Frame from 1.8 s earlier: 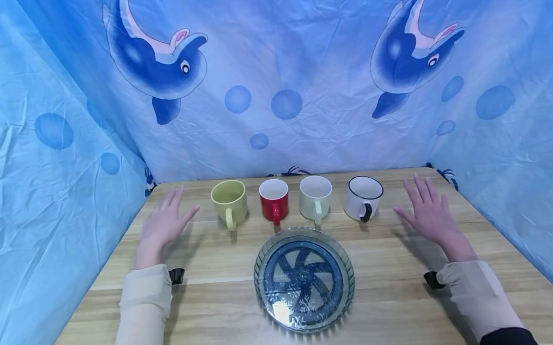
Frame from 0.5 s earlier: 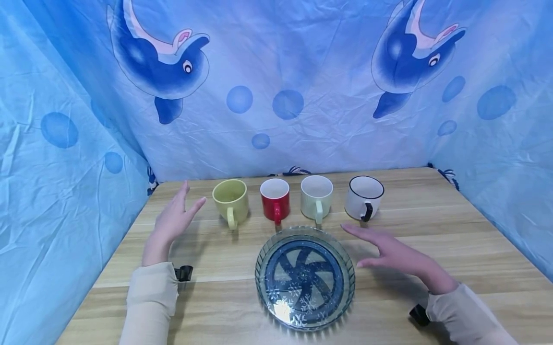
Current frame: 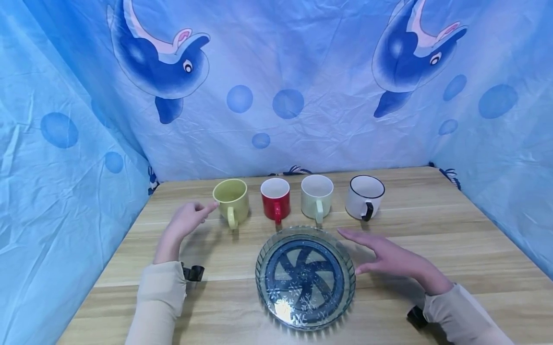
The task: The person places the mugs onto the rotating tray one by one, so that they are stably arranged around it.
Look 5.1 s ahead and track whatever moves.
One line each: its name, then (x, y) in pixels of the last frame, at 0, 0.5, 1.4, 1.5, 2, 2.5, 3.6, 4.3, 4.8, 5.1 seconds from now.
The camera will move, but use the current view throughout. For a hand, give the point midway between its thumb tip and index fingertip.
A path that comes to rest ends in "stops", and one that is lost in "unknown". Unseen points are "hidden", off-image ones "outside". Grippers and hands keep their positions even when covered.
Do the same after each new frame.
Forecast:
yellow-green mug: (231, 200) (231, 200) (231, 199) (230, 199) (231, 199) (231, 199) (231, 202) (235, 205) (237, 198) (242, 195)
left hand: (206, 211) (222, 217) (228, 220) (227, 221) (220, 219) (216, 216) (213, 218) (208, 218) (208, 212) (213, 211)

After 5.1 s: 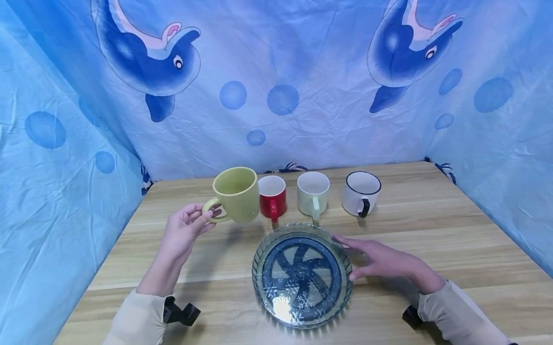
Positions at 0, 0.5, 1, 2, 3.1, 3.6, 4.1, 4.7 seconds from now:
yellow-green mug: (237, 195) (256, 202) (265, 209) (279, 218) (293, 224) (295, 229) stops
left hand: (208, 211) (222, 219) (230, 224) (243, 234) (258, 236) stops

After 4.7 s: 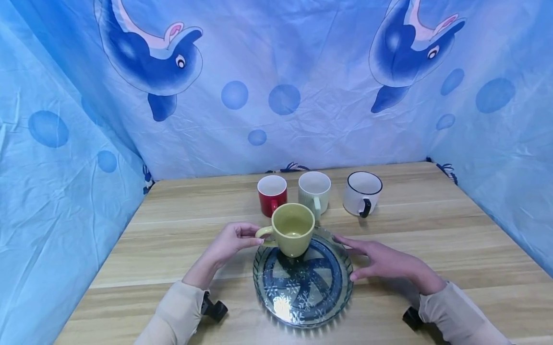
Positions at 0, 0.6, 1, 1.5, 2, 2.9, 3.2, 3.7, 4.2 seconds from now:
left hand: (258, 239) (257, 233) (255, 215) (257, 208) (261, 211) (267, 214) (267, 215) (267, 215) (260, 217)

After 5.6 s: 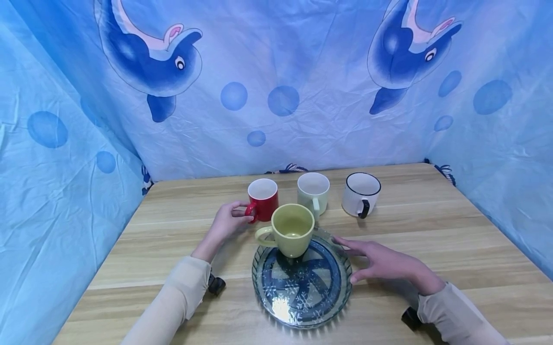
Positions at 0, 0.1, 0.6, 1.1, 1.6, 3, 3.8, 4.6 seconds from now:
red mug: (264, 198) (264, 198) (262, 199) (260, 201) (260, 202) (258, 208) (252, 204) (249, 202)
left hand: (246, 213) (246, 213) (243, 212) (241, 212) (240, 212) (231, 209) (224, 206) (221, 205)

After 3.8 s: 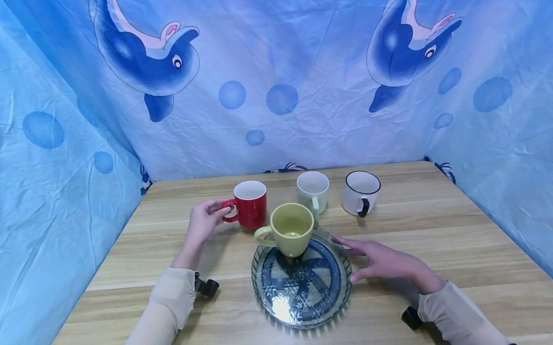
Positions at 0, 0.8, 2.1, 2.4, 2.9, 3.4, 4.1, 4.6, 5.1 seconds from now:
yellow-green mug: (291, 229) (296, 228) (304, 228) (307, 228) (310, 228) (310, 229) (315, 230) (320, 232) (323, 234)
red mug: (251, 203) (248, 202) (248, 201) (248, 201) (248, 199) (252, 201) (257, 204) (260, 207) (265, 210)

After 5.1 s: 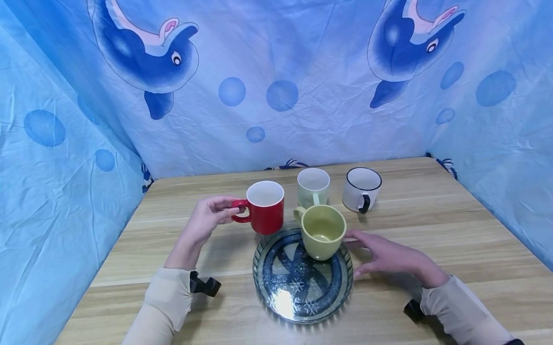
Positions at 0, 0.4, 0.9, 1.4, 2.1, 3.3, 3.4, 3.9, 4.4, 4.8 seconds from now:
red mug: (265, 207) (271, 210) (276, 213) (280, 216) (284, 219) (282, 223) (282, 224) (282, 226) (282, 229) (283, 232)
left hand: (234, 206) (239, 208) (244, 212) (249, 215) (252, 220) (248, 227) (248, 227) (248, 231) stops

